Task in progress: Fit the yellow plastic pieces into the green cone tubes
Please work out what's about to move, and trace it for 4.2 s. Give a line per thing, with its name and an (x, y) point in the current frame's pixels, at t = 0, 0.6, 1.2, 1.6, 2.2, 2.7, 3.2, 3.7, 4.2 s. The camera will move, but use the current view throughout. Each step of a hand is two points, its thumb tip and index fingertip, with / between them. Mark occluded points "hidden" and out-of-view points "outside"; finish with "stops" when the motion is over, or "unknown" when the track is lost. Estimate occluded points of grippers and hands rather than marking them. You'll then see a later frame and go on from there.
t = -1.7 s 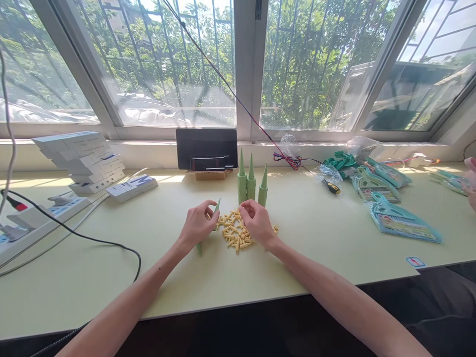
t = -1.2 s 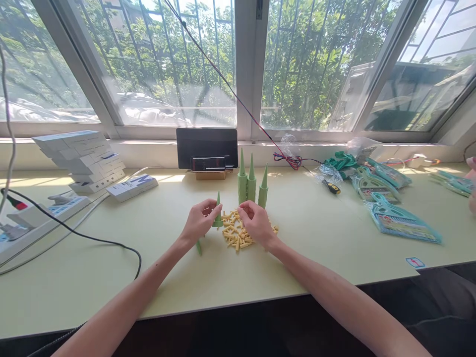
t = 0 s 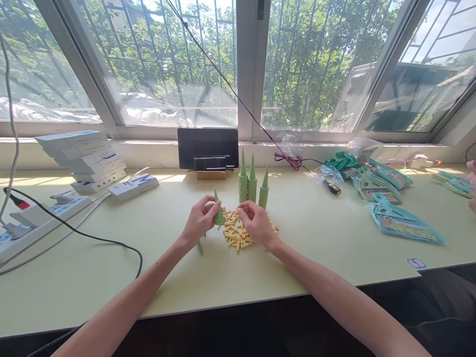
right hand: (238, 210)/(238, 212) (240, 208)/(239, 213) (237, 211)/(235, 213) (234, 214)/(232, 214) (232, 215)/(233, 217) stops

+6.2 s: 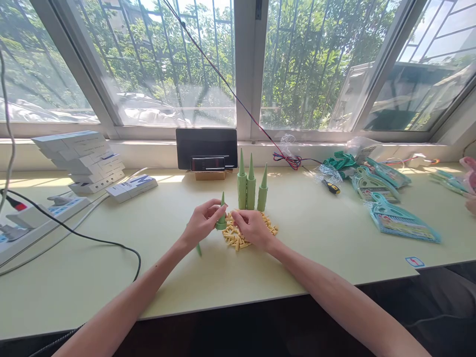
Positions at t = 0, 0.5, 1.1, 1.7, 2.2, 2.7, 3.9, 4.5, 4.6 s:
right hand: (233, 212)/(240, 228) (233, 212)/(239, 229) (231, 213)/(238, 232) (228, 217)/(240, 234) (232, 212)/(237, 235) (228, 220)/(229, 216) (232, 214)/(240, 228) stops

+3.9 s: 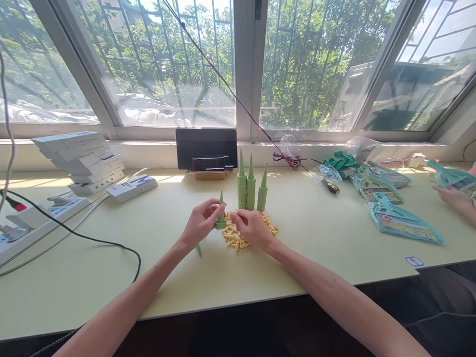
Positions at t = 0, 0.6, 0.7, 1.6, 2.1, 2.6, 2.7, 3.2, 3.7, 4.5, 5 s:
right hand: (232, 214)/(240, 228) (232, 213)/(239, 228) (232, 213)/(240, 228) (232, 215)/(238, 226) (232, 213)/(237, 230) (227, 220)/(231, 222) (227, 221)/(230, 221) (229, 219)/(237, 230) (230, 217)/(238, 232) (230, 218)/(232, 224) (230, 217)/(235, 226)

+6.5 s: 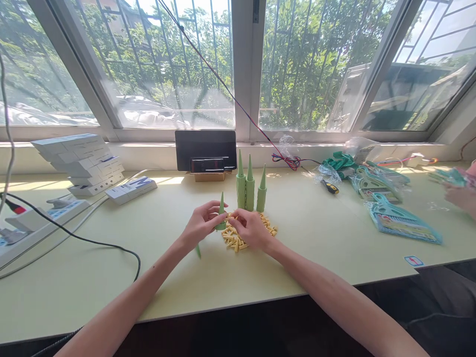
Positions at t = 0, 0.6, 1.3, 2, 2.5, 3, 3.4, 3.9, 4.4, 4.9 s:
right hand: (229, 220)/(232, 226) (230, 219)/(238, 229) (231, 217)/(241, 230) (229, 221)/(232, 226) (229, 220)/(232, 226) (229, 221)/(233, 229) stops

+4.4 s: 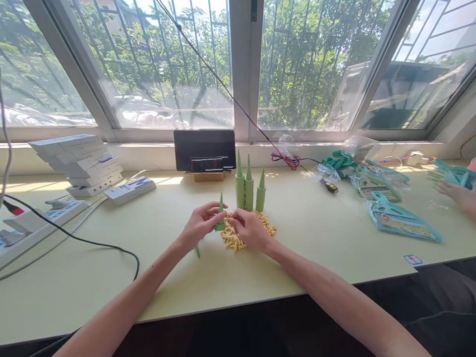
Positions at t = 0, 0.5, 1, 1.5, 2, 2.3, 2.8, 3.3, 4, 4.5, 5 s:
right hand: (228, 219)/(233, 227) (229, 219)/(235, 228) (231, 218)/(242, 228) (232, 216)/(240, 228) (232, 214)/(239, 228) (232, 213)/(240, 228) (232, 214)/(240, 228) (231, 213)/(238, 229) (222, 230)/(236, 236) (226, 226)/(237, 233) (228, 218)/(237, 228)

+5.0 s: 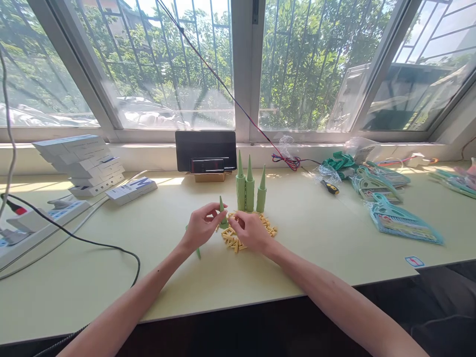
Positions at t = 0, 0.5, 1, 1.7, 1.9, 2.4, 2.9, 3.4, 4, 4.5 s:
green plastic cone: (222, 214) (211, 204) (208, 209) stops
small yellow plastic piece: (228, 216) (220, 204) (215, 208) stops
green plastic cone: (240, 167) (240, 167) (240, 167) (240, 167) (240, 167) (240, 167) (240, 167) (240, 167) (238, 162) (239, 121)
left hand: (227, 212)/(227, 209) (214, 203)/(213, 203) (210, 205)/(210, 206) (212, 206)/(207, 203) (209, 202)/(200, 193) (228, 220)/(228, 224) (229, 224)/(230, 229) stops
right hand: (229, 219)/(238, 228) (235, 214)/(244, 225) (230, 218)/(244, 230) (230, 220)/(244, 231) (231, 218)/(238, 228) (233, 217)/(240, 227) (241, 210)/(238, 213) (236, 177)/(232, 164) (239, 172)/(234, 170) (241, 146)/(228, 131)

